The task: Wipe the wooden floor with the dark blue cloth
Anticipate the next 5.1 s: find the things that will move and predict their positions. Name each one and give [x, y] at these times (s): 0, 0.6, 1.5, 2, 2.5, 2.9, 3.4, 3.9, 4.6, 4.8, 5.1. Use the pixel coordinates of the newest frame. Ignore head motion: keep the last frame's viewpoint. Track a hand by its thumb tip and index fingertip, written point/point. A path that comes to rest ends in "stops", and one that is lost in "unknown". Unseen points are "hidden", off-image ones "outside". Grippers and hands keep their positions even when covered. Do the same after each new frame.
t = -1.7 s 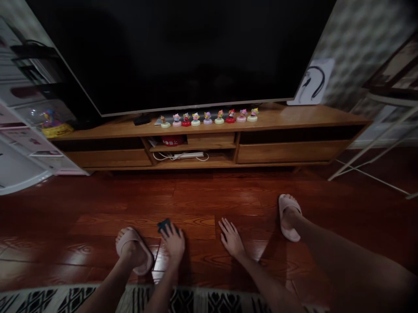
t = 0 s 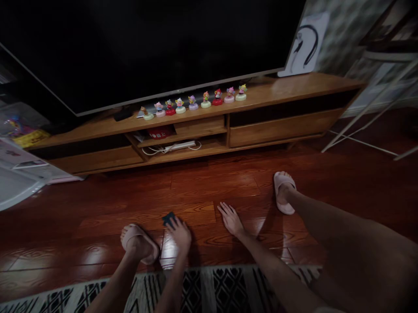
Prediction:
dark blue cloth: [170, 221] [155, 218] [190, 219] [211, 220] [215, 222] [211, 212] [233, 200] [234, 191] [186, 206] [214, 191] [261, 193]
left hand: [173, 231]/[164, 220] [167, 218]/[162, 213] unknown
right hand: [225, 217]/[217, 206] [226, 217]/[217, 206] [226, 217]/[217, 207] [226, 217]/[217, 207] [220, 216]/[215, 206] [213, 224]/[205, 215] [214, 220]/[214, 212] [221, 210]/[221, 203] [186, 216]/[182, 210] [215, 200]/[211, 194] [256, 200]/[257, 191]

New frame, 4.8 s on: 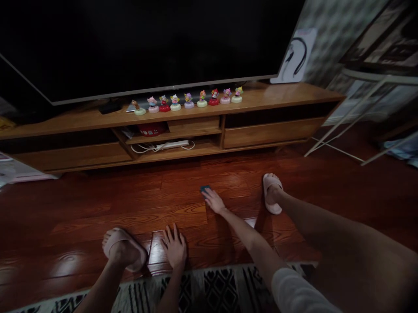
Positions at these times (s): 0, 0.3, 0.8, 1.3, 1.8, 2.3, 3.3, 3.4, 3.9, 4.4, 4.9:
dark blue cloth: [206, 191] [251, 193] [210, 226] [242, 216] [233, 217] [255, 216] [257, 222] [257, 220] [259, 221] [320, 225] [266, 221]
left hand: [131, 239]/[121, 227] [131, 235]/[121, 227] [135, 233]/[128, 222] [137, 238]/[133, 225] [167, 210]/[166, 198] [224, 236]/[218, 223] [240, 234]/[237, 221] [244, 235]/[241, 222] [251, 233]/[248, 220] stops
right hand: [207, 200]/[203, 194] [246, 200]/[247, 191] [203, 240]/[202, 225] [231, 225]/[235, 213] [204, 233]/[204, 220] [245, 224]/[249, 212] [246, 231]/[248, 217] [247, 232]/[249, 218] [253, 231]/[251, 218] [311, 231]/[311, 220] [260, 229]/[263, 216]

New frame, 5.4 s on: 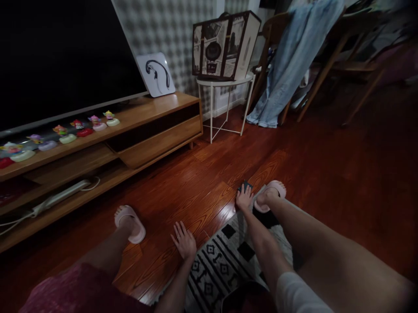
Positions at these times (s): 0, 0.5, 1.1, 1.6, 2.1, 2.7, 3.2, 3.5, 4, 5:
dark blue cloth: [246, 190] [185, 205] [241, 188] [200, 197] [240, 184] [201, 184] [232, 193] [199, 205] [242, 191] [232, 186]
left hand: [186, 232]/[180, 222] [186, 232]/[180, 221] [187, 232]/[180, 222] [186, 232]/[181, 222] [160, 216]/[154, 212] [178, 227]/[172, 220] [186, 232]/[180, 222] [186, 232]/[181, 223] [193, 231]/[186, 226] [187, 233]/[181, 223]
right hand: [238, 192]/[242, 185] [186, 214]/[182, 207] [233, 193]/[236, 185] [203, 205]/[199, 198] [231, 187]/[235, 180] [201, 193]/[199, 186] [223, 199]/[227, 191] [192, 214]/[193, 204] [235, 193]/[240, 187] [220, 190]/[224, 183]

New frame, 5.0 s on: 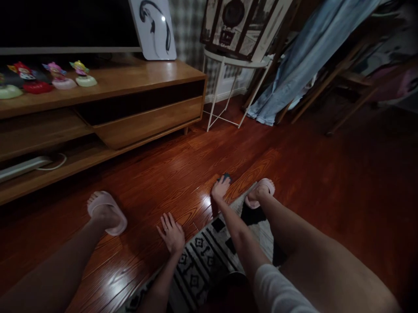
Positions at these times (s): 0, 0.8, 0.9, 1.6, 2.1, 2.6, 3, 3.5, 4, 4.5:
dark blue cloth: [226, 179] [238, 181] [220, 173] [203, 176] [188, 204] [222, 192] [186, 202] [203, 195] [222, 183] [187, 190]
right hand: [213, 182]/[217, 175] [231, 180]/[235, 175] [213, 177]/[217, 171] [202, 183]/[201, 176] [180, 217]/[184, 204] [215, 199]/[220, 190] [178, 213]/[180, 201] [197, 205]/[199, 194] [219, 187]/[219, 180] [185, 200]/[184, 190]

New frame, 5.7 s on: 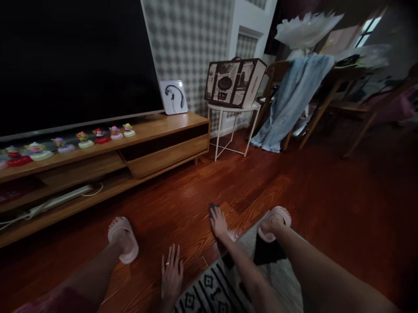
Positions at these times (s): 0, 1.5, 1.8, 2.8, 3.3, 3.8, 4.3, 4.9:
dark blue cloth: [214, 210] [193, 228] [232, 205] [245, 209] [185, 204] [237, 202] [204, 227] [234, 215]
right hand: [212, 219]/[211, 210] [190, 242]/[188, 228] [231, 213]/[230, 205] [240, 211]/[242, 205] [181, 214]/[182, 205] [234, 208]/[234, 201] [198, 241]/[201, 229] [230, 219]/[233, 211]

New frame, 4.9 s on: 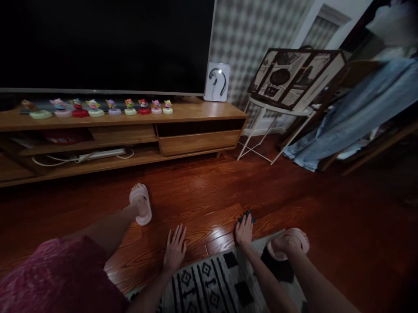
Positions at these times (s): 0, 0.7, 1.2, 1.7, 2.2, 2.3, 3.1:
dark blue cloth: [246, 219] [235, 209] [204, 224] [240, 214] [219, 213] [239, 210] [224, 210]
right hand: [240, 222]/[245, 215] [230, 213]/[231, 205] [194, 238]/[196, 226] [232, 216]/[234, 208] [216, 221]/[214, 211] [236, 214]/[237, 207] [224, 222]/[218, 211]

